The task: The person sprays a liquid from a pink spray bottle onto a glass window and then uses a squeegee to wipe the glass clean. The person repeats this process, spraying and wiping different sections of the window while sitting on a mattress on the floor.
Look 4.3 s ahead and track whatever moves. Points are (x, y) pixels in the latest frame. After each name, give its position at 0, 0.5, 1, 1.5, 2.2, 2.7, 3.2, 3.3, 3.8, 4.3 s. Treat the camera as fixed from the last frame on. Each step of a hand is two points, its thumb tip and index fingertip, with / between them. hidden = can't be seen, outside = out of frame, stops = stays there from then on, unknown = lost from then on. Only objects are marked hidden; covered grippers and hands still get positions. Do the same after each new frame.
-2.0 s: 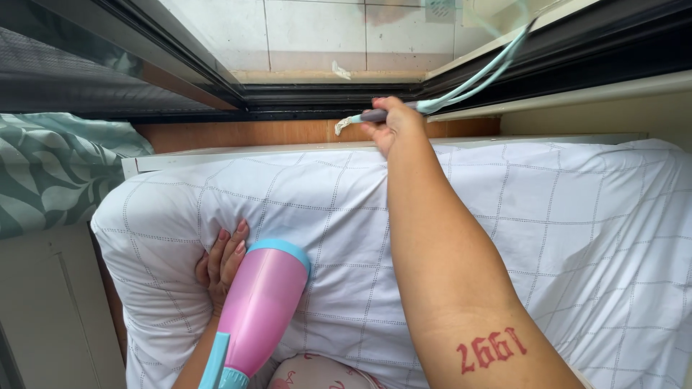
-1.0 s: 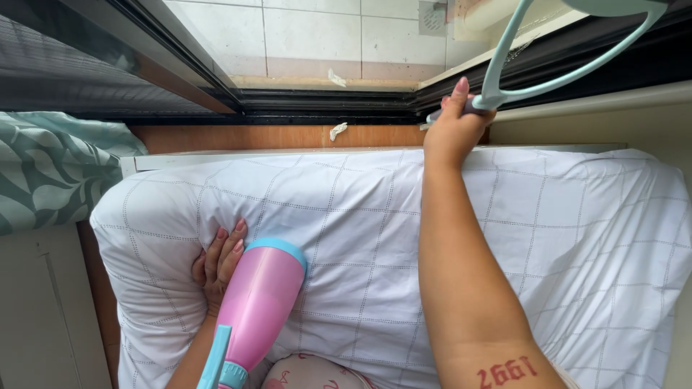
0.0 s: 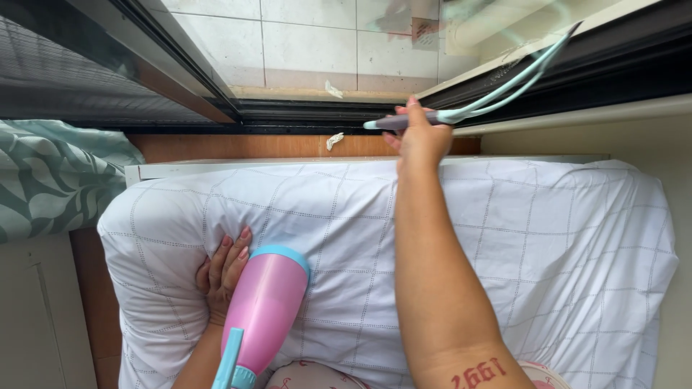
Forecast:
mint green squeegee with grey handle: (476, 109) (448, 122) (366, 118) (470, 103) (394, 123) (335, 115) (449, 105) (454, 100) (319, 117) (470, 171)
left hand: (251, 263)/(245, 257) (253, 265)/(245, 260) (250, 264)/(248, 261) (248, 264)/(247, 259) (250, 265)/(247, 261) (253, 260)/(251, 258) (254, 262)/(250, 255) (255, 261)/(250, 255) (265, 257)/(261, 254) (282, 279)/(248, 252)
right hand: (414, 96)/(413, 105) (382, 98)/(375, 109) (312, 108)/(308, 114) (418, 86)/(409, 92) (341, 109)/(336, 116) (280, 108)/(275, 119) (380, 89)/(390, 107) (381, 86)/(391, 104) (287, 102)/(280, 112) (453, 194)/(435, 200)

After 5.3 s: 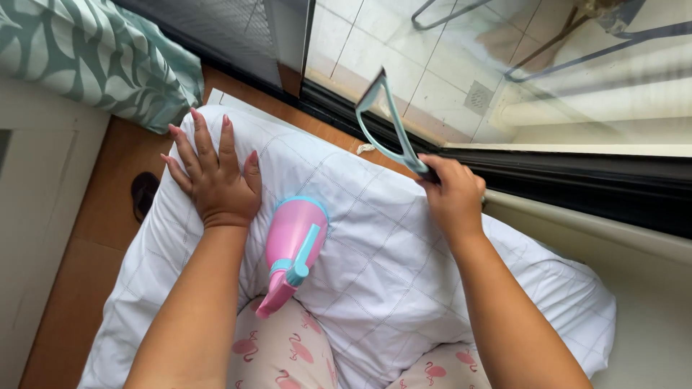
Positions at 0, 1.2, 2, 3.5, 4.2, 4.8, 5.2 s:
mint green squeegee with grey handle: (397, 143) (447, 156) (401, 176) (431, 129) (444, 150) (505, 189) (533, 199)
pink and blue spray bottle: (293, 249) (293, 249) (254, 281) (290, 227) stops
left hand: (253, 151)/(223, 118) (251, 156)/(228, 130) (256, 255)/(219, 247) (263, 157)/(259, 130) (268, 154)/(261, 127) stops
right hand: (418, 179)/(422, 158) (443, 196)/(449, 183) (421, 201)/(422, 181) (447, 162)/(452, 146) (451, 180)/(456, 166) (502, 219)/(510, 198) (530, 230)/(539, 221)

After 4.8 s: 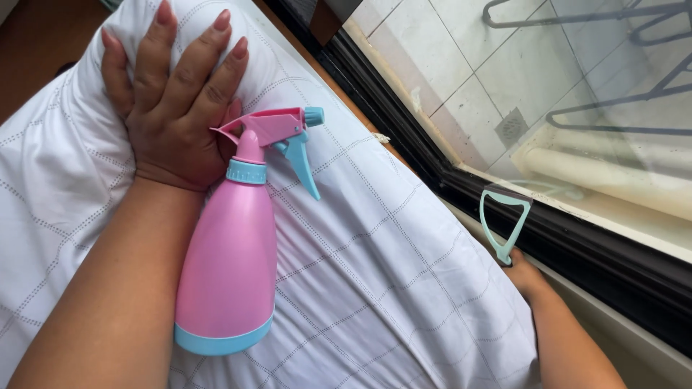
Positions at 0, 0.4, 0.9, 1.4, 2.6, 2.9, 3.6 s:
mint green squeegee with grey handle: (504, 233) (527, 254) (571, 225) (530, 232) outside (650, 282) (570, 231)
left hand: (235, 92)/(246, 41) (238, 100)/(240, 48) (231, 98)/(240, 50) (232, 97)/(236, 46) (230, 101)/(250, 59) (238, 100)/(251, 52) (235, 103)/(239, 53)
right hand: (489, 265)/(504, 245) (511, 286)/(522, 278) (507, 244)/(512, 238) (485, 247)/(487, 240) (684, 358)/(682, 319) (627, 248)/(640, 230) (625, 294)/(644, 260)

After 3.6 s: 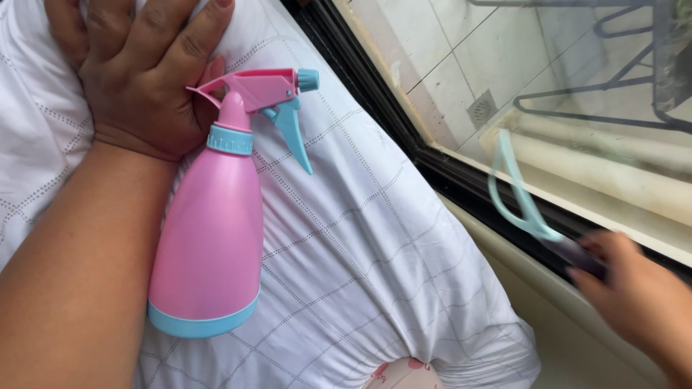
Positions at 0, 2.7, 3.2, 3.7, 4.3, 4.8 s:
mint green squeegee with grey handle: (532, 216) (499, 204) (568, 216) (624, 225) (392, 108) (390, 102)
right hand: (574, 273)/(592, 243) (552, 259)/(535, 226) unknown

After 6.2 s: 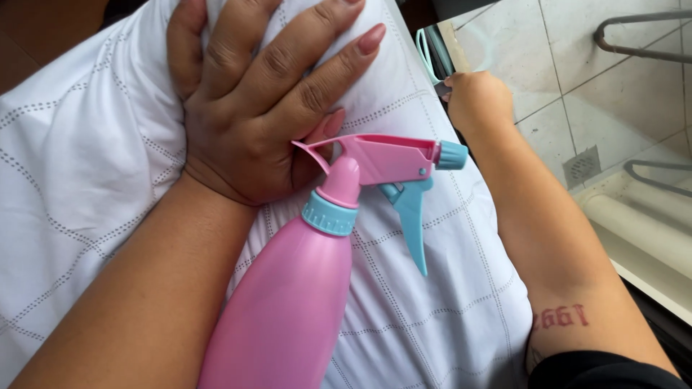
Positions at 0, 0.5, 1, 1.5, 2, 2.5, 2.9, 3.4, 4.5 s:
mint green squeegee with grey handle: (434, 67) (439, 63) (457, 120) (465, 133) (476, 170) (559, 245) (554, 222) (542, 217) outside
left hand: (319, 104)/(368, 44) (314, 100)/(364, 40) (320, 103)/(370, 38) (318, 105)/(363, 42) (311, 115)/(351, 49) (338, 101)/(366, 30) (355, 94)/(375, 28) (253, 251)/(249, 202) (355, 343)/(257, 277)
right hand: (450, 94)/(450, 85) (457, 91)/(454, 85) (477, 138)/(467, 135) (473, 154)/(480, 156) (496, 197)/(495, 187) (536, 334)/(553, 313) (532, 295)/(546, 288) (518, 288)/(536, 282) outside

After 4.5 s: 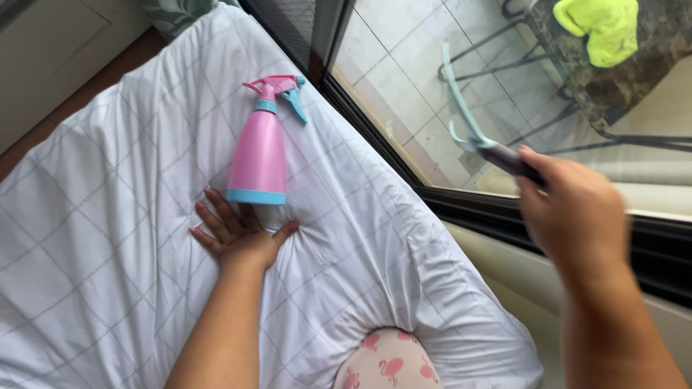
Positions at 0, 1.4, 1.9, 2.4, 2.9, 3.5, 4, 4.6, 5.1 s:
mint green squeegee with grey handle: (474, 132) (446, 142) (450, 124) (513, 260) (525, 210) (552, 141) (543, 242) (553, 240) (662, 226)
left hand: (298, 223)/(234, 194) (300, 218)/(234, 190) (300, 218)/(232, 188) (297, 217)/(228, 189) (282, 234)/(234, 192) (297, 355)/(280, 292) (290, 360)/(281, 292) stops
right hand: (522, 179)/(528, 159) (467, 196)/(480, 182) (451, 192)/(463, 178) (493, 311)/(507, 306) (520, 271)/(535, 261) (519, 228)/(538, 216) (515, 303)/(529, 295) (511, 281)/(525, 281) (574, 258)/(585, 248)

